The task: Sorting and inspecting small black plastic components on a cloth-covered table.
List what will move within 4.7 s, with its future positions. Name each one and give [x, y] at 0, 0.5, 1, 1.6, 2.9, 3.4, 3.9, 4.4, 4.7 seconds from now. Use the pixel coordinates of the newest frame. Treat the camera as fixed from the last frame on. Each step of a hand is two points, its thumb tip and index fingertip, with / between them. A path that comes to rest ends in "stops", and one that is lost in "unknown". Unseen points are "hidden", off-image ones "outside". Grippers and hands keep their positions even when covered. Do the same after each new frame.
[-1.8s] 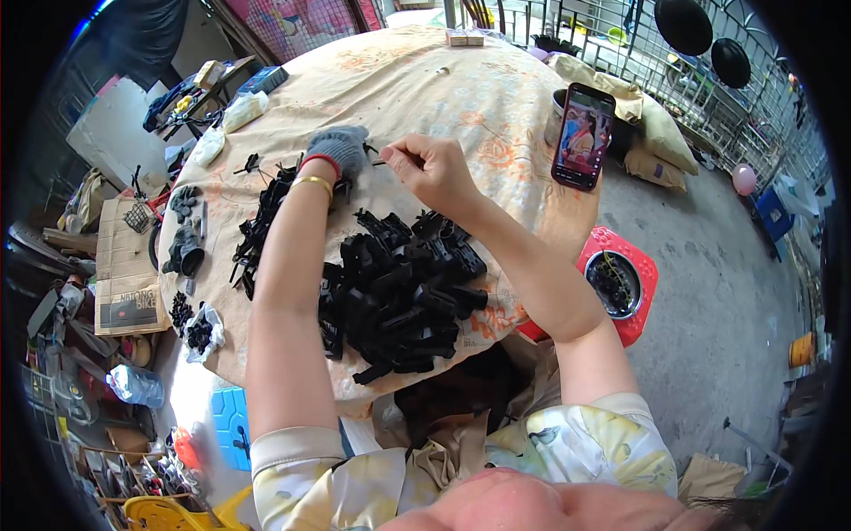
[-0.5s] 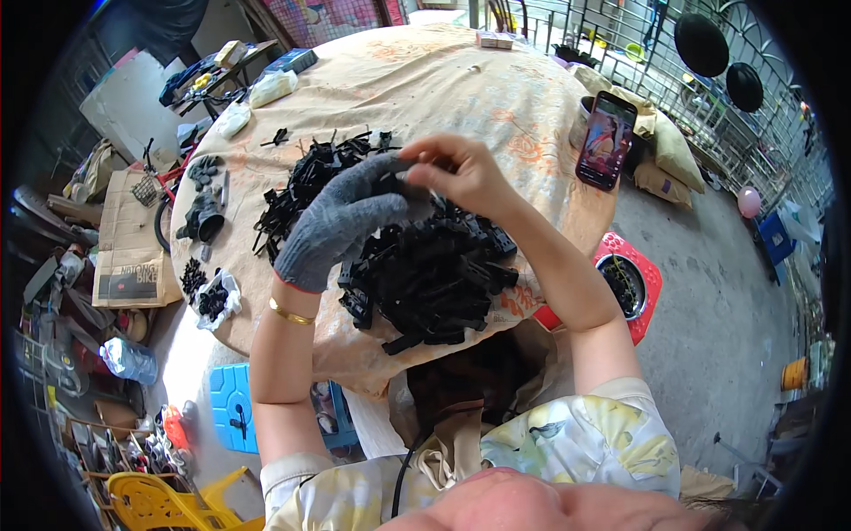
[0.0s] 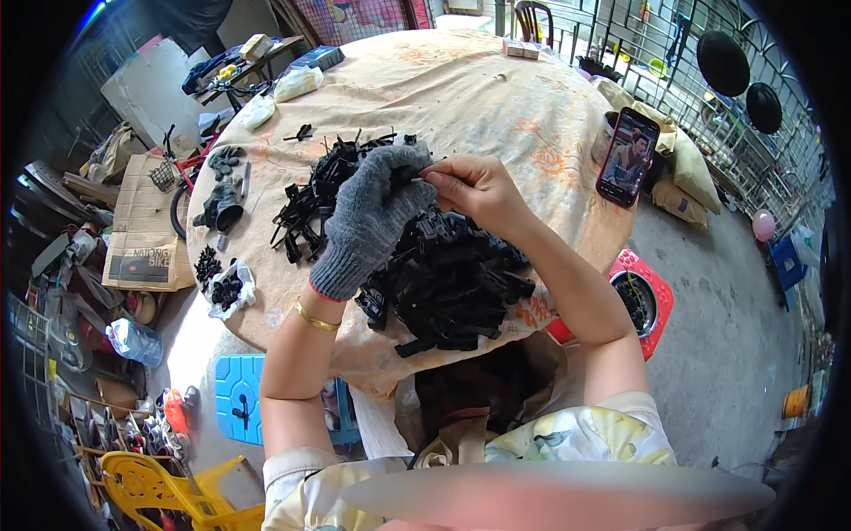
small metal hand tool: [425, 177] [435, 162] [433, 167] [431, 172] [436, 164] [437, 169] [428, 172] [425, 181] [433, 166]
black plastic component: [403, 177] [405, 171] [440, 179] [408, 167] hidden hidden hidden hidden hidden
left hand: [426, 192]/[419, 162] [423, 187]/[411, 140] [421, 197]/[427, 168] [424, 182]/[419, 161] [419, 192]/[402, 136] [436, 205]/[421, 142] [427, 191]/[422, 154] [428, 194]/[423, 170] [429, 195]/[409, 140]
right hand: [427, 179]/[419, 184] [424, 180]/[428, 168] [453, 161]/[444, 160] [437, 172]/[431, 172] [441, 169]/[435, 165] [425, 191]/[432, 180] [435, 166]/[424, 176] [425, 180]/[420, 188] [425, 176]/[428, 175]

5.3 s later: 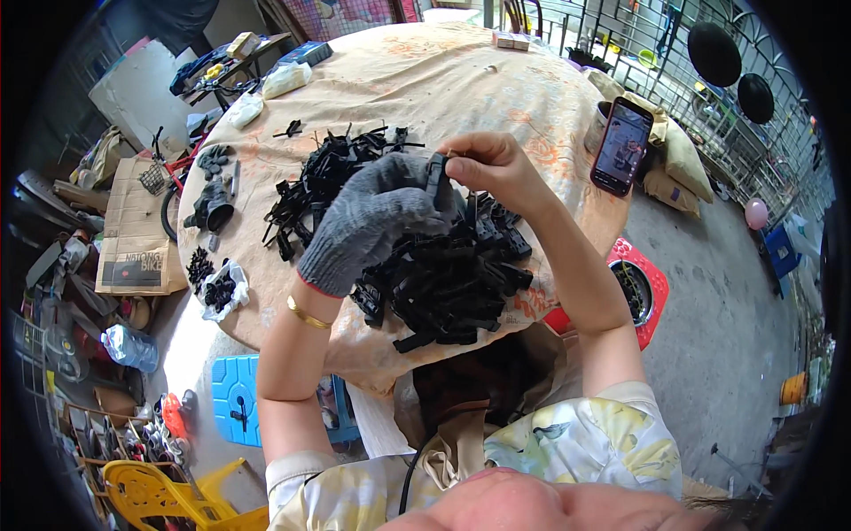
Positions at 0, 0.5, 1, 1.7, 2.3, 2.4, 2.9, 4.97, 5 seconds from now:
small metal hand tool: [427, 161] [427, 163] [423, 169] [422, 171] [443, 149] [445, 149] [446, 170] [425, 170] [424, 170]
black plastic component: [436, 178] [406, 159] [413, 168] hidden hidden hidden hidden hidden hidden
left hand: [432, 201]/[440, 184] [421, 179]/[413, 163] [419, 182]/[411, 160] [392, 195]/[402, 187] [392, 152]/[406, 140] [393, 154]/[407, 141] [424, 191]/[421, 178] [427, 184]/[419, 148] [426, 184]/[417, 149]
right hand: [446, 166]/[433, 153] [434, 162]/[428, 166] [424, 171]/[421, 182] [425, 169]/[428, 169] [425, 158]/[416, 141] [428, 159]/[418, 137] [432, 190]/[415, 164] [428, 165]/[423, 179] [427, 167]/[423, 180]

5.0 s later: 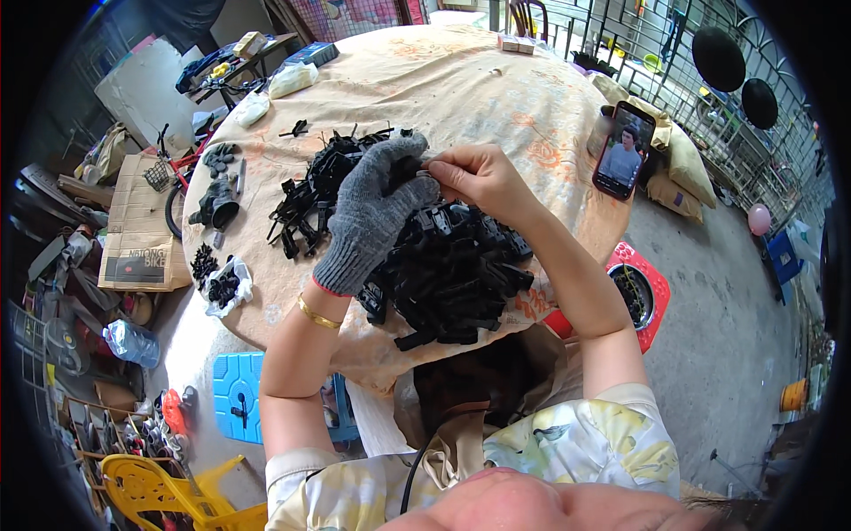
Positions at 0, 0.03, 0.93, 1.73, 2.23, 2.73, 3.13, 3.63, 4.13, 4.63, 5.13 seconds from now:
small metal hand tool: [427, 171] [426, 171] [423, 182] [434, 173] [421, 172] [420, 177] [440, 159] [432, 165] [423, 171] [431, 176] [456, 166]
black plastic component: hidden hidden hidden [411, 157] [399, 168] [398, 184] [424, 165] [432, 185] [404, 170] [412, 181] [445, 157]
left hand: [429, 185]/[421, 149] [428, 185]/[420, 150] [382, 194]/[379, 172] [411, 170]/[406, 139] [424, 184]/[413, 152] [424, 183]/[412, 162] [424, 186]/[401, 125] [435, 198]/[439, 193] [423, 186]/[413, 153] [427, 194]/[419, 169] [438, 226]/[434, 148]
right hand: [429, 166]/[425, 179] [428, 168]/[425, 181] [426, 177]/[426, 178] [415, 191]/[416, 171] [426, 167]/[418, 171] [421, 168]/[416, 180] [434, 169]/[434, 152] [443, 182]/[427, 163] [432, 170]/[428, 175] [434, 181]/[431, 178] [448, 177]/[440, 162]

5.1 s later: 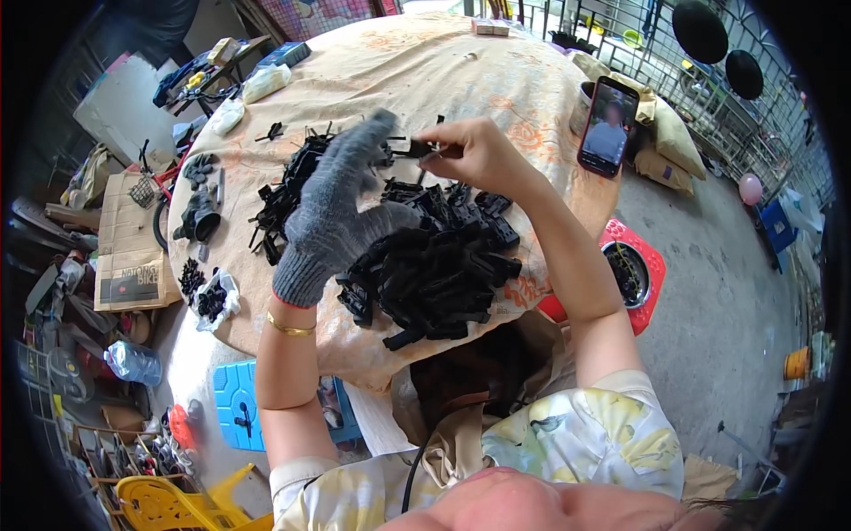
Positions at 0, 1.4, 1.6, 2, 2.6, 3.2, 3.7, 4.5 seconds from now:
small metal hand tool: [431, 157] [389, 168] [400, 171] [412, 156] [389, 174] [390, 174] [401, 166] [422, 131]
black plastic component: hidden [367, 179] [372, 173] [381, 163] [376, 178] [375, 171] [374, 185] hidden
left hand: [415, 222]/[403, 141] [388, 176]/[378, 161] [391, 179]/[386, 166] [343, 151]/[351, 118] [413, 191]/[390, 143] [401, 184]/[393, 149] [404, 194]/[391, 154] [377, 152]/[383, 139]
right hand: [424, 169]/[414, 154] [396, 166]/[393, 177] [397, 171]/[395, 181] [401, 168]/[403, 156] [391, 178]/[394, 167] [393, 172]/[387, 180] [411, 152]/[403, 169] [409, 152]/[408, 141]

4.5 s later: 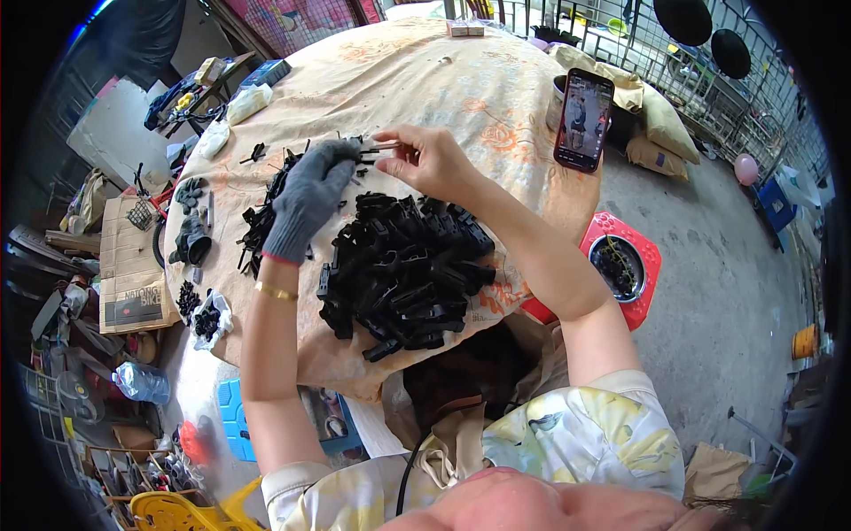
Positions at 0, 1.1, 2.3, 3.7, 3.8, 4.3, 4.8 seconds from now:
small metal hand tool: [386, 145] [358, 180] [375, 179] [392, 129] [381, 145] [366, 179] [371, 177]
black plastic component: [360, 155] [337, 177] [350, 195] hidden hidden hidden hidden
black plastic component: hidden hidden hidden [350, 148] [355, 144] [329, 149] [340, 181]
left hand: [347, 169]/[351, 155] [357, 194]/[338, 160] [372, 212]/[369, 162] [346, 156]/[344, 140] [356, 155]/[344, 136] [334, 154]/[326, 123] [353, 203]/[340, 153]
right hand: [374, 167]/[374, 157] [363, 175]/[362, 183] [357, 193]/[368, 177] [396, 128]/[392, 132] [389, 139]/[387, 142] [359, 197]/[356, 176] [352, 197]/[360, 192]

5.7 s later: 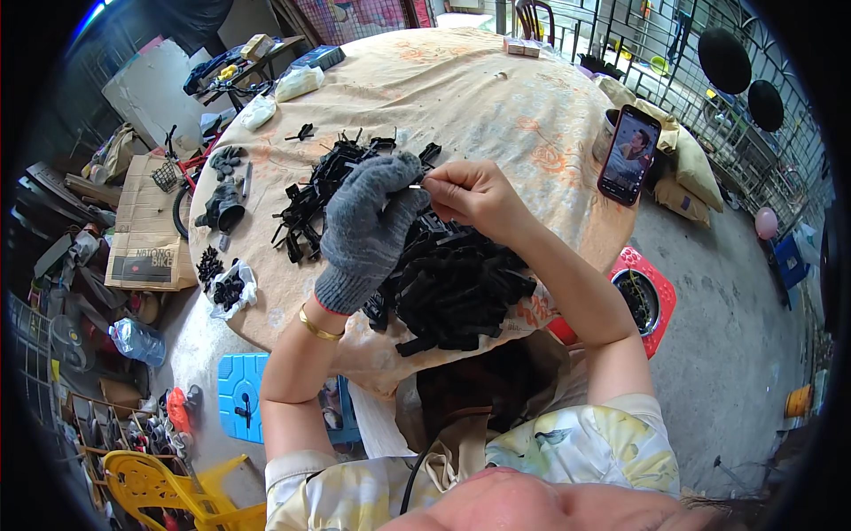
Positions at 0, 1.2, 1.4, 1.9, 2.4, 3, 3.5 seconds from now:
small metal hand tool: [419, 186] [428, 175] [421, 184] [439, 180] [453, 152] [448, 162] [443, 171]
black plastic component: hidden hidden hidden hidden [437, 177] [439, 166] [413, 176]
left hand: [414, 191]/[410, 172] [429, 202]/[422, 157] [422, 198]/[414, 159] [428, 207]/[423, 174] [423, 189]/[442, 178] [425, 195]/[417, 144] [442, 209]/[412, 144]
right hand: [423, 183]/[418, 195] [429, 178]/[423, 180] [426, 183]/[420, 190] [450, 160]/[439, 172] [446, 160]/[450, 149] [450, 159]/[441, 156] [421, 178]/[426, 175]

